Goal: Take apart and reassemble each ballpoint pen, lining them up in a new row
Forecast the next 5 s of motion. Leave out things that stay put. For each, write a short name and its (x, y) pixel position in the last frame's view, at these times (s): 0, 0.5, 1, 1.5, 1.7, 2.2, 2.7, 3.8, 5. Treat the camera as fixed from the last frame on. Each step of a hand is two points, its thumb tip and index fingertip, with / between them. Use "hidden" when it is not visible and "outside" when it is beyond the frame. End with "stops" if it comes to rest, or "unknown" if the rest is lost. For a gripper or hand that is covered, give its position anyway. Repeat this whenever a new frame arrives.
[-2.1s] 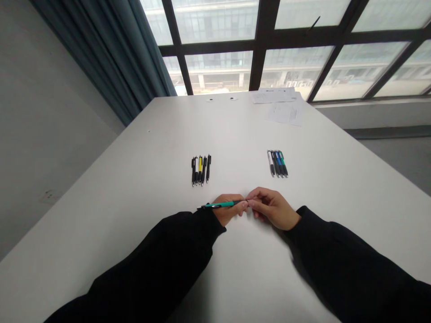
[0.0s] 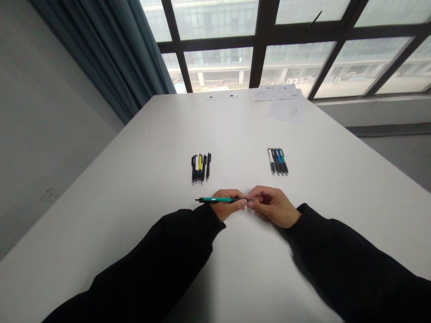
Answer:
green ballpoint pen barrel: (221, 200) (216, 196) (215, 195) (216, 194) (218, 194) (213, 192) (213, 192) (214, 191) (210, 187)
silver pen tip cone: (250, 200) (250, 197) (255, 191) stops
thin ink refill: hidden hidden hidden (244, 198) (244, 198) (242, 198) (244, 198) (245, 198) (256, 198)
small pen spring: hidden hidden hidden hidden (247, 199) (261, 195) (256, 196) stops
left hand: (248, 202)/(246, 206) (241, 199)/(242, 203) (241, 197)/(241, 201) (242, 194)/(244, 201) (244, 194)/(244, 204) (236, 194)/(237, 201) (238, 195)/(239, 201) (238, 195)/(239, 202) (234, 183)/(233, 192)
right hand: (249, 206)/(249, 201) (250, 201)/(250, 198) (261, 196)/(253, 195) (253, 200)/(248, 192) (251, 202)/(247, 202) (264, 199)/(266, 200) (263, 197)/(261, 198) (260, 196)/(260, 197) (270, 201)/(272, 204)

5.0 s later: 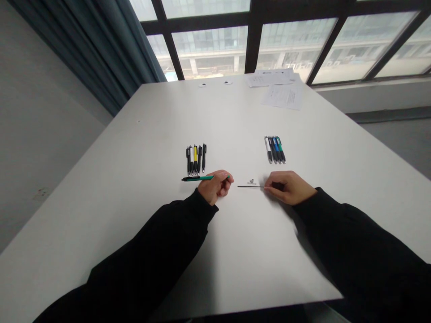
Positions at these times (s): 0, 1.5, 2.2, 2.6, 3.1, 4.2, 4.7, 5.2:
green ballpoint pen barrel: (205, 178) (225, 186) (251, 186) stops
left hand: (229, 172)/(229, 181) (241, 179)/(250, 196) (234, 189)/(236, 185) (229, 184)/(236, 181) (229, 185)/(233, 182) stops
right hand: (266, 189)/(268, 192) (255, 198)/(252, 188) (271, 190)/(270, 188) stops

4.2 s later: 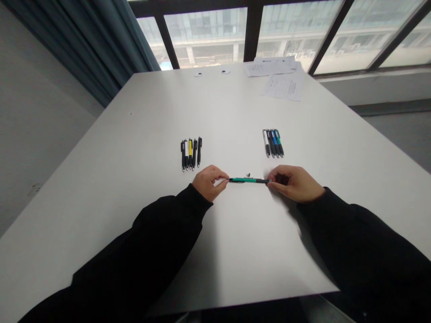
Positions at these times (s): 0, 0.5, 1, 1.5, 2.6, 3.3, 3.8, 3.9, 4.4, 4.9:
green ballpoint pen barrel: (249, 180) (249, 180) (249, 180) (250, 180) (250, 180) (249, 179) (251, 189) (251, 193) (258, 225) (257, 214)
left hand: (226, 180)/(229, 178) (227, 180)/(229, 179) (226, 180)/(228, 179) (226, 180)/(228, 179) (226, 180)/(228, 179) (225, 181)/(227, 178) (228, 175)/(229, 174) (233, 181)/(235, 179) (263, 220)/(264, 222) (260, 215)/(259, 214)
right hand: (270, 184)/(270, 182) (269, 184)/(269, 183) (271, 184)/(270, 182) (270, 185)/(270, 183) (270, 185)/(269, 182) (270, 184)/(268, 181) (270, 185)/(273, 185) (270, 184)/(271, 184) (267, 194)/(261, 192) (265, 180)/(262, 182)

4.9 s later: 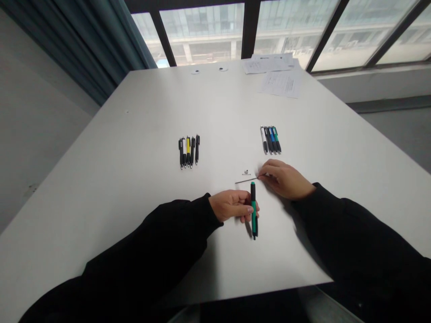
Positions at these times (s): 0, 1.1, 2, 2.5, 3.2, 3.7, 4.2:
thin ink refill: (248, 180) (271, 173) (269, 177) (261, 183) (261, 179) hidden hidden
left hand: (257, 211)/(256, 210) (256, 220)/(256, 219) (256, 222)/(255, 220) (258, 213)/(255, 214) (260, 206)/(252, 206) (260, 207)/(253, 207) (258, 207)/(259, 204)
right hand: (262, 177)/(260, 179) (279, 161)/(283, 163) (279, 159)/(279, 162) (262, 180)/(264, 182) (260, 175)/(268, 180) (258, 176)/(266, 183) (254, 178)/(251, 175)

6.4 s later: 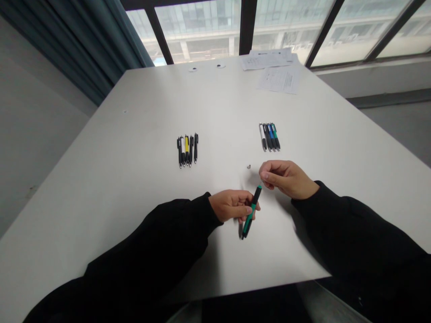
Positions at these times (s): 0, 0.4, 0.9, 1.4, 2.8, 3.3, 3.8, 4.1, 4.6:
silver pen tip cone: (249, 167) (249, 167) (249, 167) (249, 167) (258, 181) (257, 178) (256, 180) (254, 181) (253, 184)
right hand: (262, 175)/(265, 180) (261, 176)/(266, 180) (261, 178)/(266, 181) (262, 171)/(256, 171) (260, 185)/(255, 176) (259, 185)/(244, 177) (260, 178)/(248, 165) (260, 180)/(250, 166) (257, 182)/(252, 166)

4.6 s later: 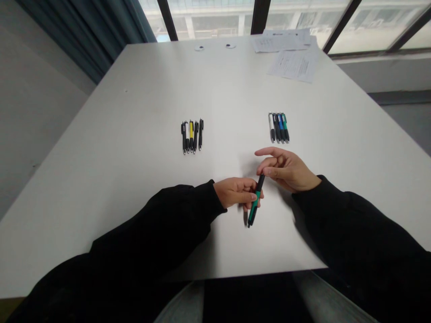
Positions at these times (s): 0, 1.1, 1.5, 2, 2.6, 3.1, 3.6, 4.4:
green ballpoint pen barrel: (256, 199) (264, 175) (261, 178) (240, 151) (261, 129) (267, 128) stops
silver pen tip cone: (263, 171) (279, 153) (273, 157) (246, 173) hidden hidden hidden (270, 142)
left hand: (262, 197)/(261, 197) (260, 189)/(263, 188) (261, 191)/(262, 190) (250, 164)/(243, 164) (245, 161)/(239, 161) (248, 162)/(241, 165) (247, 162)/(241, 166) (203, 147)/(199, 142)
right hand: (264, 171)/(259, 155) (277, 146)/(268, 159) (272, 150)/(266, 159) (247, 184)/(249, 186) (263, 143)/(266, 149) (267, 141)/(270, 147) (268, 142)/(272, 149) (255, 155)/(265, 164)

